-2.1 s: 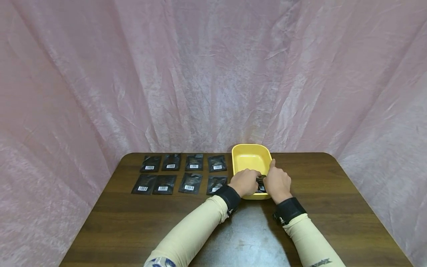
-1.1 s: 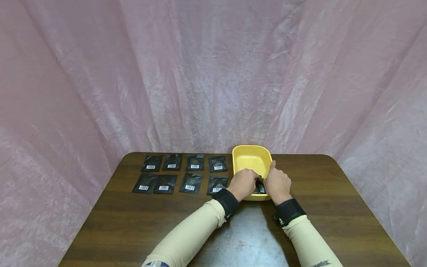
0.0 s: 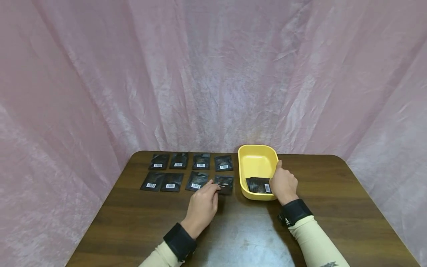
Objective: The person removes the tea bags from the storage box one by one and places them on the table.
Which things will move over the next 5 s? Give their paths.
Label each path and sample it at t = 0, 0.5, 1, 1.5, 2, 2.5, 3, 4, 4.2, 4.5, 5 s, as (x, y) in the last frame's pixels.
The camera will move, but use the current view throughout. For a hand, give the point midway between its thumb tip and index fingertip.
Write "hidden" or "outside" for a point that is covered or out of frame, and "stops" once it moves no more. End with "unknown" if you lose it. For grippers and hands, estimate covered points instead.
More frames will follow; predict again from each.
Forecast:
black tea bag with barcode label: (222, 186) (167, 204) (147, 205) (146, 202) (146, 201) (146, 201) (143, 202) stops
left hand: (217, 189) (160, 208) (138, 211) (140, 209) (139, 210) (141, 208) (178, 196) (256, 182) (259, 186) stops

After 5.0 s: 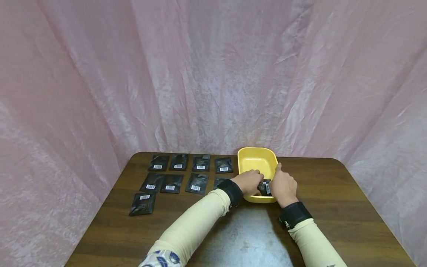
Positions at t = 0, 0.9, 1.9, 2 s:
black tea bag with barcode label: (265, 188) (264, 181) (262, 175) (259, 173)
left hand: (259, 188) (260, 184) (257, 177) (255, 175)

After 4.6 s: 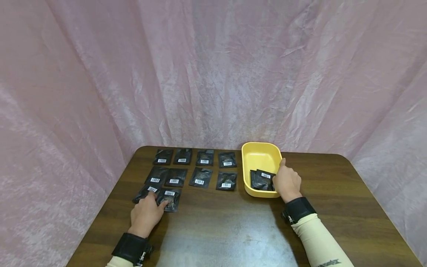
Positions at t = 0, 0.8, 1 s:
left hand: (159, 201) (179, 188) (201, 183)

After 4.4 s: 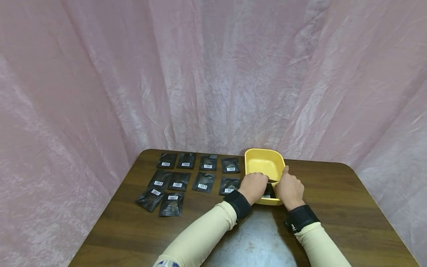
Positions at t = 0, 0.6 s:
black tea bag with barcode label: (271, 181) (261, 179)
left hand: (262, 182) (252, 181)

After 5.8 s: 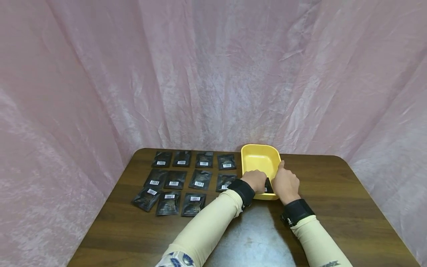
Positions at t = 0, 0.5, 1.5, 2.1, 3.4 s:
black tea bag with barcode label: (268, 185) (267, 180) (267, 181) (267, 179) (224, 202)
left hand: (258, 187) (260, 186) (259, 185) (259, 182) (222, 201)

